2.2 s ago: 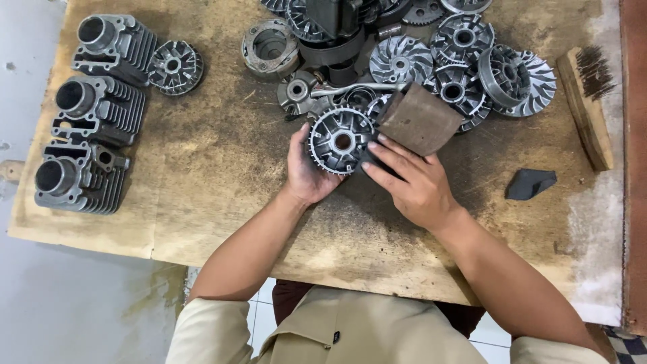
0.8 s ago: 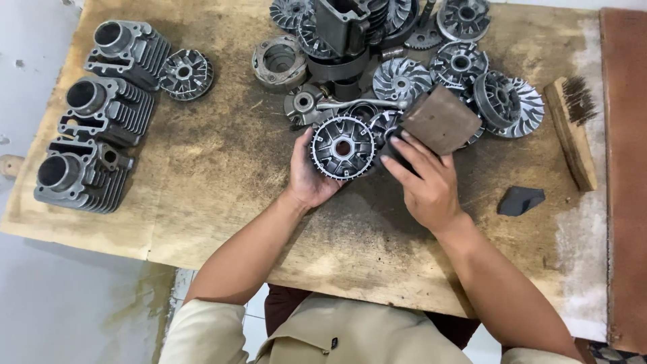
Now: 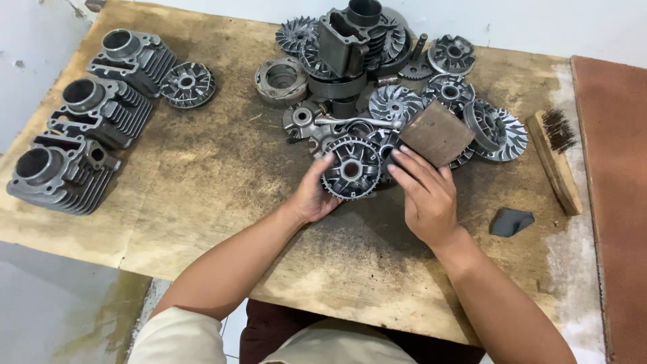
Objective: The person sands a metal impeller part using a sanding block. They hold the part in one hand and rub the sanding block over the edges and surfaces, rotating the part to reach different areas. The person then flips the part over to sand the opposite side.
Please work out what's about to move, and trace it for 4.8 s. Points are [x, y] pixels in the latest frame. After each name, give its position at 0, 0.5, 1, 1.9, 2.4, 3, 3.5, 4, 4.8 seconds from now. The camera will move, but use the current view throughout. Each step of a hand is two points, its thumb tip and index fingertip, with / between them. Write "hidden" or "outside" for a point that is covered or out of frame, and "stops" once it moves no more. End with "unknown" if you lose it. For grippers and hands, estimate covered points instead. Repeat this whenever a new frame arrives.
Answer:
round toothed metal impeller: [351, 169] [366, 177] [368, 179] [370, 180] [367, 182] [371, 176] [370, 176] [371, 170] [370, 169]
folded brown sandpaper block: [435, 136] [430, 137] [426, 142] [435, 142] [422, 149] [434, 139] [431, 145] [437, 139] [431, 141]
left hand: [327, 147]/[349, 147] [368, 193]/[383, 156] [371, 196]/[381, 159] [370, 193]/[383, 157] [369, 193]/[384, 157] [374, 191]/[388, 155] [372, 188]/[384, 160] stops
right hand: [406, 174]/[384, 163] [405, 174]/[392, 163] [397, 172]/[381, 162] [393, 183]/[374, 175] [385, 195]/[365, 188] [404, 173]/[385, 162] [395, 182]/[375, 175] [398, 176]/[378, 166] [398, 178]/[370, 166]

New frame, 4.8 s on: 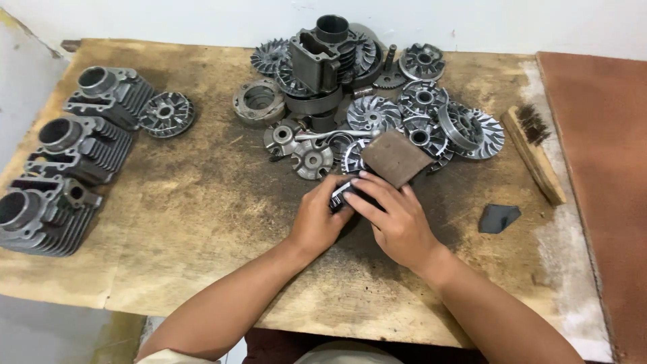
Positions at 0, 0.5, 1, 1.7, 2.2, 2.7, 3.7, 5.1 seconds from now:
round toothed metal impeller: [343, 193] [343, 195] [342, 200] [344, 210] [345, 202] [338, 198] [332, 193] [335, 193]
folded brown sandpaper block: [395, 160] [400, 162] [395, 174] [387, 184] [394, 178] [383, 169] stops
left hand: [350, 210]/[353, 183] [349, 208]/[348, 189] [349, 216]/[351, 188] [351, 223]/[359, 197] [349, 217]/[356, 193] [342, 208]/[354, 179] [338, 205]/[347, 175] [338, 209]/[345, 178]
right hand: [369, 199]/[340, 190] [368, 200]/[345, 189] [362, 213]/[340, 203] [364, 222]/[337, 215] [367, 213]/[345, 205] [358, 208]/[329, 203] [348, 212]/[322, 205] [359, 211]/[328, 204]

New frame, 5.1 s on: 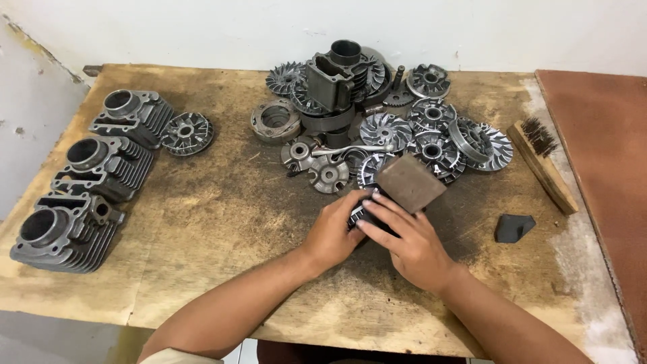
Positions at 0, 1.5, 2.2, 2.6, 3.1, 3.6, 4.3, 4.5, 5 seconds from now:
folded brown sandpaper block: [408, 185] [410, 182] [409, 182] [414, 180] [413, 179] [413, 180] [434, 174] [428, 177] [424, 184]
left hand: [364, 227]/[372, 196] [366, 220]/[371, 195] [363, 220]/[369, 194] [363, 221]/[370, 194] [368, 221]/[374, 195] [365, 224]/[374, 197] [368, 209]/[365, 189] [368, 217]/[367, 194] [365, 222]/[370, 199]
right hand: [387, 228]/[357, 222] [390, 221]/[362, 211] [388, 219]/[362, 209] [393, 217]/[368, 204] [388, 222]/[360, 214] [388, 225]/[359, 216] [407, 207]/[385, 194] [397, 218]/[373, 209] [390, 232]/[362, 226]

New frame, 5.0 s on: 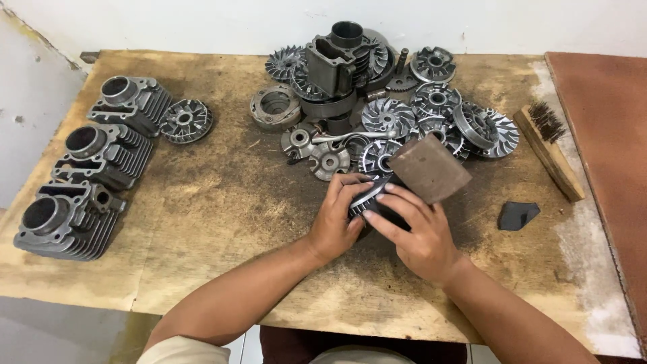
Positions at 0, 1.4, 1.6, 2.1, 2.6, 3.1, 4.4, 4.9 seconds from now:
folded brown sandpaper block: [428, 172] [441, 161] [434, 163] [423, 170] [428, 173] [431, 171] [419, 170] [409, 169]
right hand: [392, 221]/[363, 215] [404, 200]/[388, 182] [395, 207]/[380, 197] [395, 209]/[401, 178] [401, 195]/[404, 172] [390, 210]/[374, 198] [391, 209]/[367, 201] [386, 216]/[358, 202]

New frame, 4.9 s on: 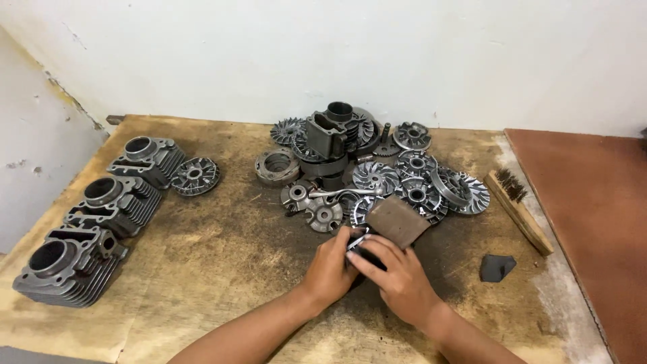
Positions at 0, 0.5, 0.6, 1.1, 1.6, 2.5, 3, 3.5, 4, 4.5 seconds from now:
folded brown sandpaper block: [396, 223] [405, 219] [397, 223] [406, 219] [404, 220] [399, 223] [408, 226] [399, 223] [410, 221] [397, 228]
right hand: [377, 268]/[350, 254] [383, 261]/[360, 241] [377, 272]/[352, 253] [380, 262]/[363, 240] [377, 263]/[358, 243] [380, 263]/[354, 246] [384, 266]/[356, 241] [378, 264]/[353, 253] [385, 260]/[362, 244] [374, 272]/[348, 262]

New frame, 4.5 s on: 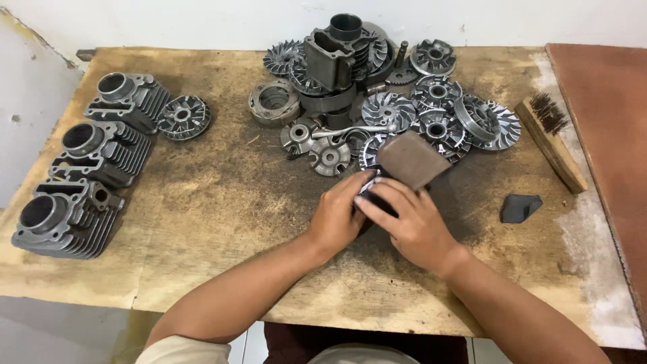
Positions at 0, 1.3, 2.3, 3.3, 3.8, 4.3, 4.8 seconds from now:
folded brown sandpaper block: [411, 162] [417, 157] [442, 151] [438, 161] [450, 153] [440, 158] [441, 162]
left hand: [367, 200]/[377, 176] [368, 204]/[372, 177] [372, 195]/[371, 178] [370, 194]/[366, 182] stops
right hand: [385, 208]/[357, 199] [394, 197]/[370, 183] [409, 189]/[384, 172] [398, 206]/[374, 192] [413, 188]/[393, 172] [406, 197]/[384, 182] [406, 198]/[380, 184]

